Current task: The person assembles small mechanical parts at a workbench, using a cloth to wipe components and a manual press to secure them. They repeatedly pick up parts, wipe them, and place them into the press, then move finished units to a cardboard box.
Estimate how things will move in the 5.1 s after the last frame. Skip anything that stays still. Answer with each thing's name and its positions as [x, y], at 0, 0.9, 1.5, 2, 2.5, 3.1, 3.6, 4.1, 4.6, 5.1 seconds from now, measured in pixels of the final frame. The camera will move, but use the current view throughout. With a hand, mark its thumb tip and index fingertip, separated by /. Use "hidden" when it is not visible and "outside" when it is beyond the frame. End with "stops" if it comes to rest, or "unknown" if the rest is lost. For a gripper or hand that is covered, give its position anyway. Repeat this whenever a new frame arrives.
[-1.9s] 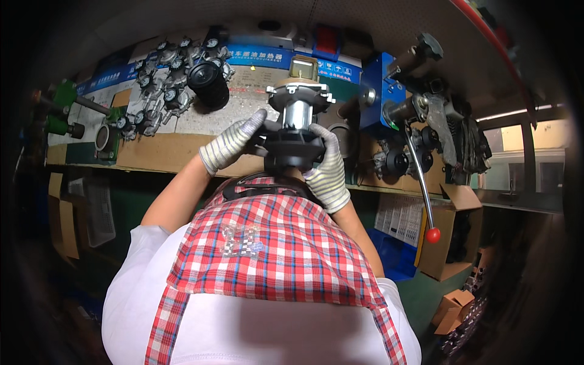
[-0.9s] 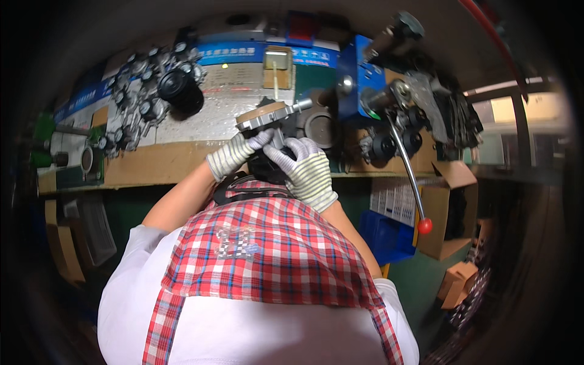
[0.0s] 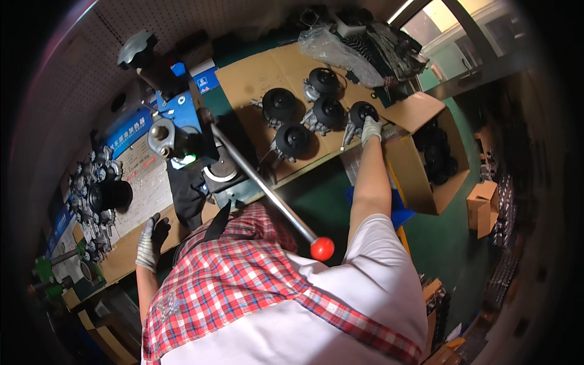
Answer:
metal blower motor housing: [99, 245] [95, 243] [113, 246] [137, 225] [158, 221] [144, 206] [119, 207] [124, 202] [105, 215] [108, 238]
thin pale applicator stick: [151, 143] [151, 143] [151, 143] [161, 136] [159, 118] [154, 112] [116, 185] [131, 178] [173, 120] [166, 134]
left hand: [150, 219]/[160, 214] [100, 236]/[89, 240] [114, 244]/[113, 251] [146, 242]/[151, 234] [177, 232]/[161, 210] [162, 208]/[154, 199] [138, 203]/[142, 198] [142, 204]/[139, 205] [123, 216]/[128, 211] [128, 243]/[131, 230]
right hand: [368, 113]/[376, 119] [319, 212]/[322, 210] [219, 206]/[222, 201] [180, 136]/[189, 131] [172, 122]/[178, 117] [166, 117]/[173, 112] [139, 176]/[130, 172] [142, 172]/[144, 172] [177, 123]/[187, 118] [104, 199]/[99, 194]

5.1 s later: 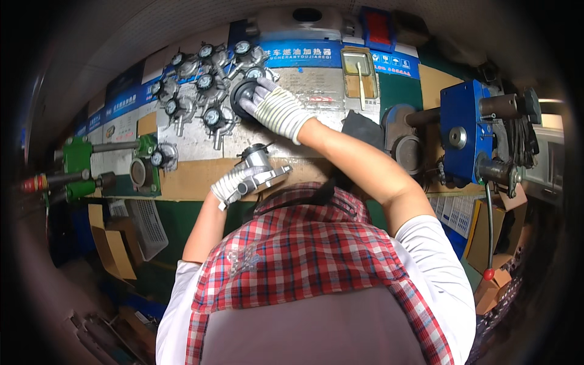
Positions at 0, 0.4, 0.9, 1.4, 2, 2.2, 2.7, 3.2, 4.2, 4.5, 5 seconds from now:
metal blower motor housing: [258, 169] [286, 155] [344, 190] [368, 196] [409, 167] [411, 167] [401, 157] [400, 163] [407, 164] stops
black plastic fan impeller: [248, 99] [315, 128] [366, 181] [391, 183] [417, 149] [415, 150] [407, 144] [409, 143] [416, 143] [417, 147] [414, 150]
steel press lever with red knob: [490, 228] [490, 228] [490, 228] [490, 228] [490, 228] [490, 228] [490, 228] [490, 228] [455, 188] [449, 173] [435, 156]
left hand: [265, 181]/[274, 167] [300, 162]/[285, 142] [353, 166]/[351, 148] [382, 186]/[378, 166] [414, 159]/[415, 143] [417, 153]/[419, 137] [399, 159]/[397, 126] [413, 156]/[406, 123] [419, 157]/[414, 122] [418, 159]/[413, 126] [409, 149]/[393, 131]
right hand: [254, 111]/[247, 101] [344, 99]/[319, 100] [390, 165]/[384, 148] [415, 168]/[403, 158] [434, 140]/[441, 127] [430, 142]/[440, 127] [422, 137]/[427, 127] [469, 149]/[449, 150] [445, 202]/[441, 204] [438, 192]/[437, 192] [424, 174]/[429, 168]

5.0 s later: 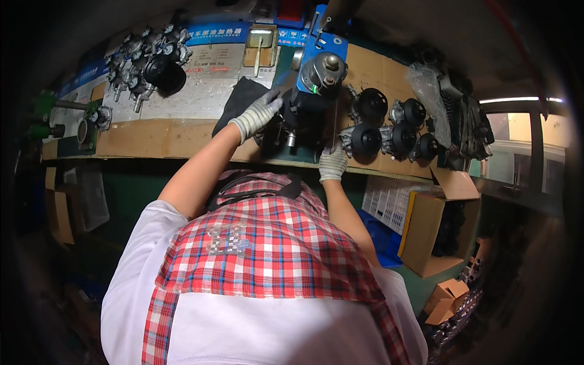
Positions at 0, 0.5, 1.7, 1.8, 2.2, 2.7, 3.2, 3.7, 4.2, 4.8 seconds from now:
metal blower motor housing: [292, 126] [295, 127] [213, 86] [215, 86] [213, 91] [207, 92] [198, 85] [195, 83] [222, 75] [193, 104]
black plastic fan impeller: [299, 109] [304, 111] [201, 133] [204, 138] [204, 138] [198, 135] [195, 126] [189, 123] [225, 115] [209, 127]
steel press lever with red knob: [336, 123] [359, 155] [359, 161] stops
left hand: [285, 103]/[280, 92] [297, 94]/[287, 97] [175, 104]/[194, 91] [183, 108]/[194, 95] [191, 116]/[207, 99] [193, 105]/[202, 81] [186, 97]/[196, 77] [181, 93]/[193, 73] [210, 104]/[208, 89] [153, 78]/[168, 79]
right hand: [326, 145]/[335, 141] [371, 197]/[351, 177] [208, 142]/[211, 114] [214, 142]/[208, 118] [218, 134]/[193, 123] [211, 132]/[193, 121] [275, 102]/[292, 89] [233, 107]/[255, 87] [250, 85]/[235, 84] [215, 92]/[210, 96]

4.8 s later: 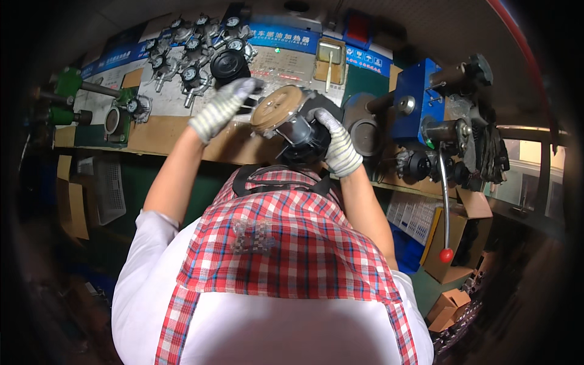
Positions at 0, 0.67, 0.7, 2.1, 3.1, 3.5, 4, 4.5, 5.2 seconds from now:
metal blower motor housing: [285, 116] [255, 127] [255, 127] [223, 108] [288, 43] stops
metal blower motor housing: [138, 108] [138, 108] [138, 108] [138, 108] [146, 93] [156, 124] [241, 119] [259, 117] [266, 115]
black plastic fan impeller: [307, 145] hidden hidden [263, 101] [291, 30] stops
thin pale applicator stick: [329, 71] [329, 71] [329, 71] [329, 71] [329, 71] [329, 71] [346, 64] [296, 94] [292, 88]
left hand: [254, 80]/[259, 83] [237, 98]/[245, 116] [237, 100]/[244, 118] [214, 62]/[219, 83] [155, 85]/[138, 85] [160, 119]/[157, 120] [226, 146]/[210, 120] [263, 125]/[252, 112] [274, 119]/[270, 115]
right hand: [321, 112]/[311, 114] [291, 100]/[292, 109] [286, 100]/[285, 113] [298, 92]/[292, 82] [301, 30]/[314, 36] [345, 71]/[353, 73] [336, 75]/[346, 81] [311, 109]/[310, 106] [313, 98]/[311, 93]

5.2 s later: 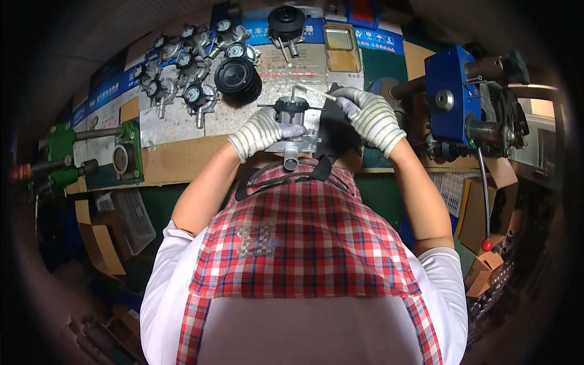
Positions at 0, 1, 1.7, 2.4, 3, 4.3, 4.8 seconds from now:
metal blower motor housing: [292, 126] [232, 136] [260, 118] [353, 148] [391, 134] stops
black plastic fan impeller: [235, 77] [235, 77] [293, 90] [375, 127] [393, 116] [402, 110] [403, 108]
thin pale applicator stick: [316, 92] [342, 58] stops
steel press lever with red knob: [485, 195] [485, 195] [485, 195] [485, 195] [485, 195] [456, 165] [448, 154]
left hand: [305, 131]/[296, 124] [229, 129]/[237, 119] [278, 119]/[260, 92] [368, 150]/[358, 137] [402, 126]/[399, 108] [410, 129]/[403, 92] [408, 128]/[401, 92]
right hand: [342, 100]/[337, 94] [290, 52]/[299, 43] [312, 71]/[305, 53] [393, 109]/[381, 109] [407, 111]/[418, 95] [445, 184]/[445, 178] [437, 175]/[435, 176]

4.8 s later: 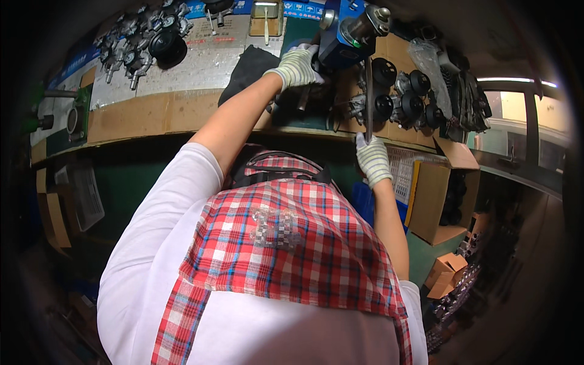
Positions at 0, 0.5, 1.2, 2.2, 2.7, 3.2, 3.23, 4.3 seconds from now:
steel press lever with red knob: [370, 105] [364, 104] [364, 105] [366, 104] [355, 95] [350, 88] [351, 88] [355, 95]
left hand: [321, 80]/[315, 47] [320, 82]/[315, 49] [321, 83]/[315, 50] [323, 83]/[318, 51] [308, 83]/[298, 50] [280, 74]/[275, 66] [280, 74]/[275, 67] [313, 64]/[309, 62]
right hand: [358, 131]/[360, 137] [356, 127]/[358, 132] [356, 129]/[356, 136] [357, 127]/[360, 130] [346, 116]/[352, 113] [342, 106]/[349, 102] [342, 106]/[350, 102] [348, 123]/[352, 122]

